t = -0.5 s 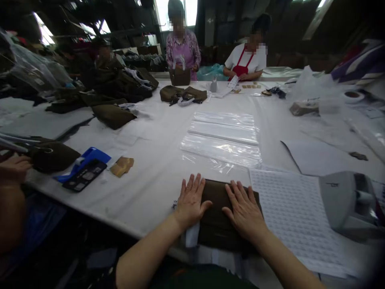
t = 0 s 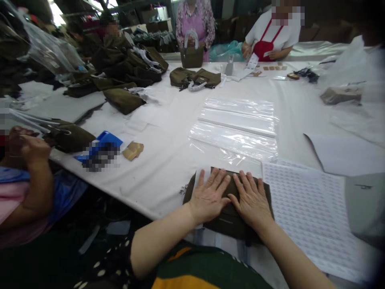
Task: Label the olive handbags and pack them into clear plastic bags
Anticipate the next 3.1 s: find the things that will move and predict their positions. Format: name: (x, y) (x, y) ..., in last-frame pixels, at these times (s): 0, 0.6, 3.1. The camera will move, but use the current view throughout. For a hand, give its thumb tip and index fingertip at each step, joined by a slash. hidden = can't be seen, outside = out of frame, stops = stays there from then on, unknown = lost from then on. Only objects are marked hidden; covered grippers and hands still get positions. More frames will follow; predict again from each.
clear plastic bag: (235, 132) (235, 132) (240, 113)
left hand: (228, 198)/(227, 176) (221, 191)/(218, 170) (242, 111)/(236, 112)
right hand: (230, 193)/(235, 176) (233, 192)/(235, 176) (239, 115)/(241, 110)

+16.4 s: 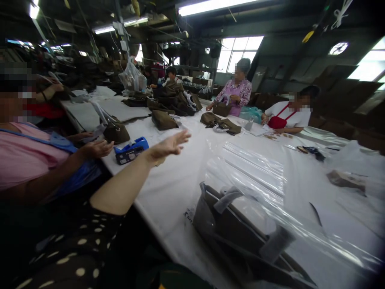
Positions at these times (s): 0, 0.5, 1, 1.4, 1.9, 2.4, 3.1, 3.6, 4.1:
olive handbag: hidden (248, 237) (240, 189) (234, 205) (241, 198) stops
clear plastic bag: hidden (257, 224) (237, 203) (230, 220) (234, 211) stops
sheet of sticker labels: hidden (313, 286) (313, 286) (313, 286) (313, 286) (313, 286) outside (288, 284) (292, 282)
left hand: (185, 147)/(192, 128) (212, 150)/(215, 158) (205, 181)/(199, 188) (193, 209)/(191, 213) (294, 239)/(299, 246) outside (306, 221)/(298, 223) (311, 238)/(315, 237) (333, 250)/(345, 245)

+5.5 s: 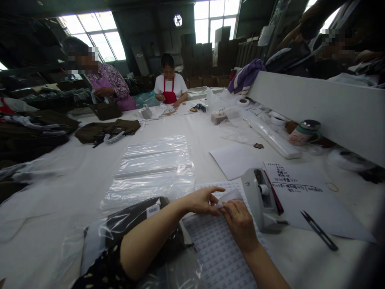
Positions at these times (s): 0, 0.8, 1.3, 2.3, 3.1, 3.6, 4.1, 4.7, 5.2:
sheet of sticker labels: (224, 241) (223, 239) (222, 240) (228, 241) (218, 241) (229, 244) (222, 240) (224, 242) (210, 208)
small white sticker label: hidden hidden hidden hidden hidden hidden hidden (222, 212) (183, 221)
left hand: (219, 218)/(225, 190) (217, 217)/(228, 194) (219, 220)/(228, 194) (221, 205)/(220, 206) (225, 200)/(225, 196) (222, 208)/(225, 191) (221, 212)/(229, 195) (216, 216)/(229, 196) outside
right hand: (223, 209)/(223, 207) (223, 210)/(227, 214) (225, 211)/(227, 216) (221, 213)/(222, 213) (229, 203)/(229, 194) (236, 197)/(236, 188) (224, 209)/(224, 205) (225, 216)/(226, 221) (181, 226)/(186, 226)

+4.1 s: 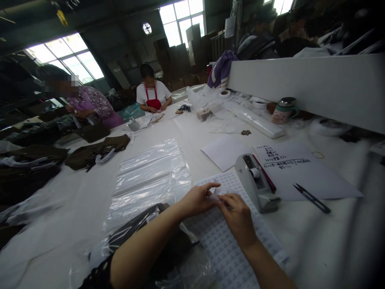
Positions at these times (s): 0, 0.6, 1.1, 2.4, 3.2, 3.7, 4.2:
olive handbag: (141, 238) (141, 238) (141, 238) (141, 238) (141, 238) (128, 260) outside
clear plastic bag: (153, 255) (153, 255) (153, 255) (153, 255) (153, 255) outside outside
sheet of sticker labels: (226, 231) (228, 233) (210, 203) (210, 203) (210, 203) (210, 203) hidden
small white sticker label: hidden (216, 204) (178, 222) (91, 270) hidden hidden hidden
left hand: (215, 204)/(220, 186) (212, 209)/(221, 188) outside outside outside/(86, 272) unknown
right hand: (218, 201)/(218, 197) (219, 207)/(222, 212) (175, 227)/(182, 226) (86, 263)/(91, 272) (94, 276)/(93, 262) outside outside

